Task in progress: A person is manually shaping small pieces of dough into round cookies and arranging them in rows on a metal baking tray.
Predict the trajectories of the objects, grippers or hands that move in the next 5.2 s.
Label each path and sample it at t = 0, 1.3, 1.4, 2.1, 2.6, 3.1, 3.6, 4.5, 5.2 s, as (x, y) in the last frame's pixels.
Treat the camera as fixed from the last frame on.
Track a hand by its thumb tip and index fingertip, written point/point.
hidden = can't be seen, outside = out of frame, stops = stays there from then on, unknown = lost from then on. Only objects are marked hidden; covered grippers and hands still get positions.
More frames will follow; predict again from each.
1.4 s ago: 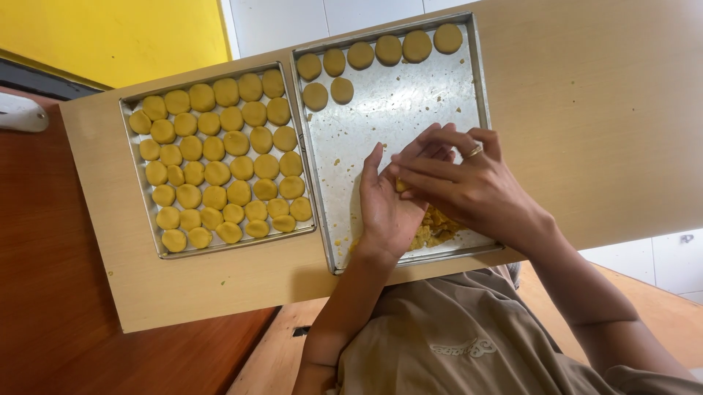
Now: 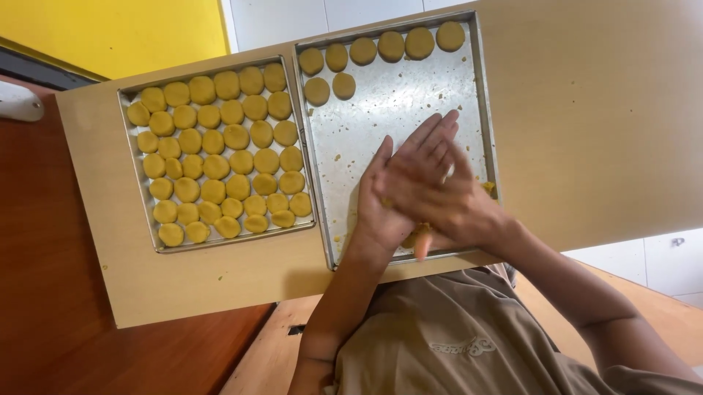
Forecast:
round yellow dough piece: hidden hidden (410, 188) (413, 166) (411, 190) (410, 173) (408, 175) (403, 179) (405, 182)
left hand: (389, 136)/(439, 114) (392, 132)/(444, 114) (389, 134)/(439, 117) (385, 135)/(433, 117) (392, 129)/(446, 112) (389, 133)/(432, 113) (387, 139)/(435, 111) (367, 129)/(424, 109) (370, 129)/(434, 112)
right hand: (416, 254)/(377, 192) (410, 181)/(390, 177) (431, 267)/(386, 208) (458, 221)/(414, 156) (444, 277)/(399, 217) (520, 229)/(427, 180) (398, 248)/(367, 135) (412, 204)/(400, 163) (410, 194)/(399, 157)

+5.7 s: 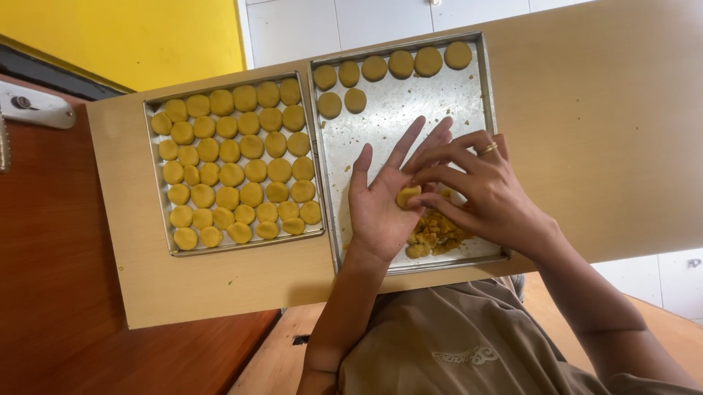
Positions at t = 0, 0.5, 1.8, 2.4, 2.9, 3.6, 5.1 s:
round yellow dough piece: (410, 197) (395, 106) (382, 91) stops
round yellow dough piece: hidden hidden (443, 204) (417, 194) (397, 196) (399, 201) (419, 195)
left hand: (370, 143)/(423, 117) (348, 160)/(370, 138) (350, 164)/(365, 150) (386, 163)/(416, 141) (383, 155)/(413, 137) (374, 153)/(422, 135) (384, 160)/(433, 150)
right hand: (418, 198)/(414, 185) (391, 96)/(396, 92) (449, 215)/(445, 201) (418, 197)/(417, 182) (407, 215)/(405, 198) (415, 204)/(401, 198) (398, 229)/(386, 120)

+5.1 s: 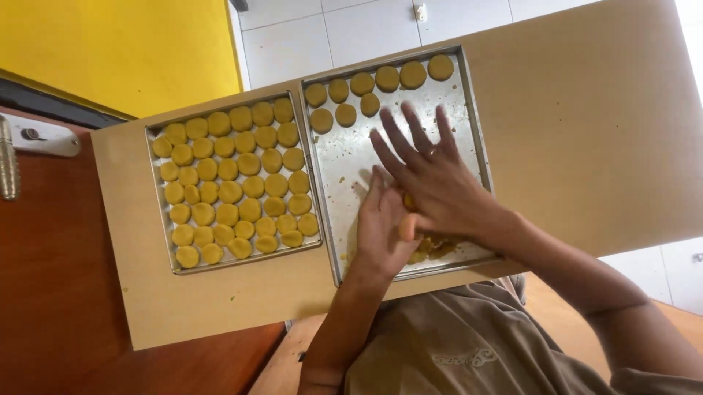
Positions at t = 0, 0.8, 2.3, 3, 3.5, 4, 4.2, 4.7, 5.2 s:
round yellow dough piece: (410, 202) hidden hidden (407, 191) (405, 187) (403, 183) (401, 184) (397, 188) (396, 191)
left hand: (376, 171)/(422, 159) (377, 154)/(441, 146) (365, 167)/(396, 129) (387, 145)/(412, 141) (360, 159)/(385, 129) (363, 129)/(430, 106) (374, 139)/(421, 109) (365, 134)/(424, 114) (365, 143)/(418, 135)
right hand: (390, 235)/(373, 132) (390, 308)/(324, 186) (373, 309)/(314, 229) (444, 219)/(408, 104) (384, 256)/(350, 141) (491, 182)/(399, 94) (443, 211)/(380, 119) (439, 189)/(403, 138) (406, 206)/(388, 175)

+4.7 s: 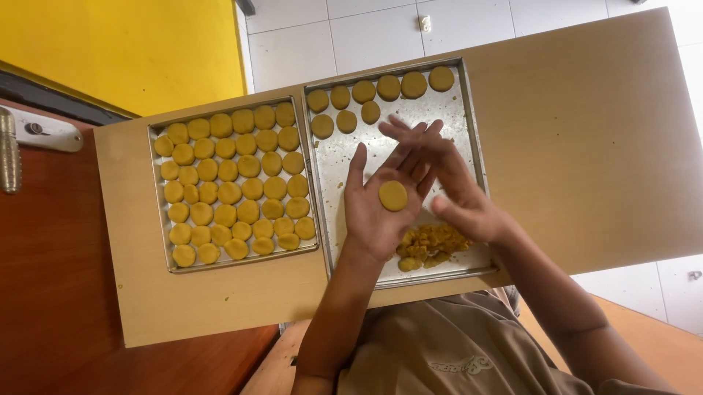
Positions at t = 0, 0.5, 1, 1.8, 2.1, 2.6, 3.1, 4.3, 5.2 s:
round yellow dough piece: (393, 195) (393, 199) (384, 202) (405, 141) (399, 112) (394, 110) stops
left hand: (365, 142)/(422, 124) (364, 150)/(416, 144) (349, 159)/(382, 126) (308, 177)/(339, 149) (312, 176)/(343, 152) (318, 173)/(346, 156) (306, 174)/(331, 155) (317, 168)/(341, 153) (320, 169)/(343, 154)
right hand: (433, 199)/(400, 148) (402, 214)/(385, 182) (395, 223)/(391, 196) (411, 145)/(411, 130) (401, 109)/(405, 100) (396, 121)/(399, 100) (397, 145)/(395, 126) (381, 251)/(387, 236) (382, 241)/(393, 229)

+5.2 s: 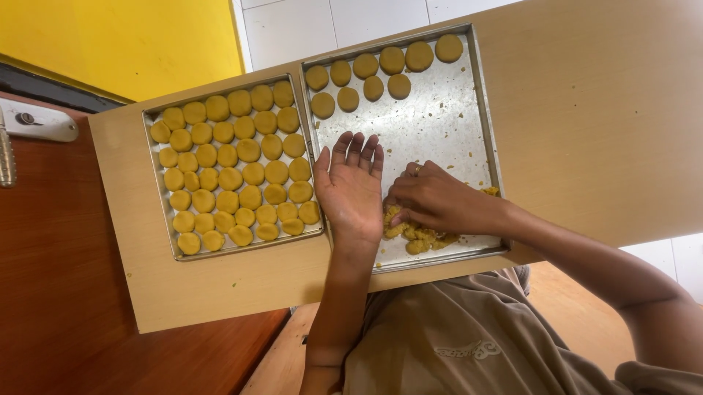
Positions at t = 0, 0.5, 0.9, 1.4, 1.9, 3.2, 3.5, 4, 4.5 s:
crumbly yellow dough lump: (392, 213) (399, 192) (376, 194) (370, 189) (372, 190) (351, 186) (341, 186) (347, 185) (352, 185)
left hand: (323, 152)/(346, 136) (314, 156)/(337, 139) (347, 150)/(392, 130) (355, 146)/(376, 131) (361, 148)/(382, 132) (334, 150)/(351, 131) (320, 152)/(335, 131) (327, 151)/(341, 131) (333, 149)/(348, 130)
right hand: (389, 227)/(401, 213) (396, 206)/(403, 196) (385, 197)/(382, 194) (383, 192)/(378, 186) (375, 194)/(380, 190) (399, 186)/(390, 176) (405, 203)/(393, 197) (408, 213)/(399, 202) (403, 219)/(404, 212)

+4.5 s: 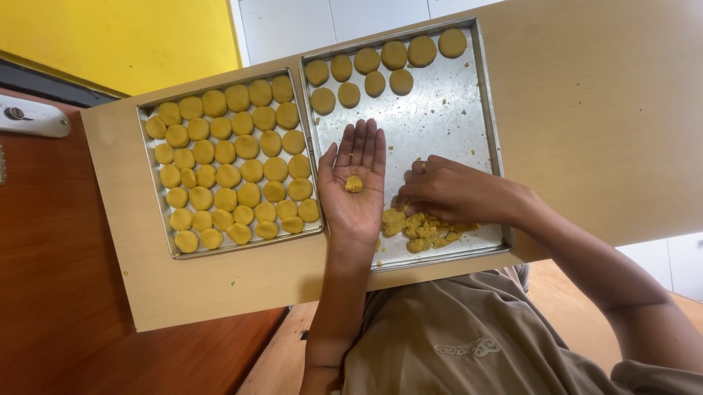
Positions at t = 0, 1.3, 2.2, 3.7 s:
crumbly yellow dough lump: (354, 183) (378, 191) (379, 189) (386, 191)
left hand: (334, 147)/(349, 128) (358, 146)/(386, 130) (347, 148)/(394, 118) (353, 143)/(405, 113)
right hand: (405, 218)/(406, 212) (388, 207)/(383, 183) (393, 203)/(389, 170) (393, 213)/(385, 181)

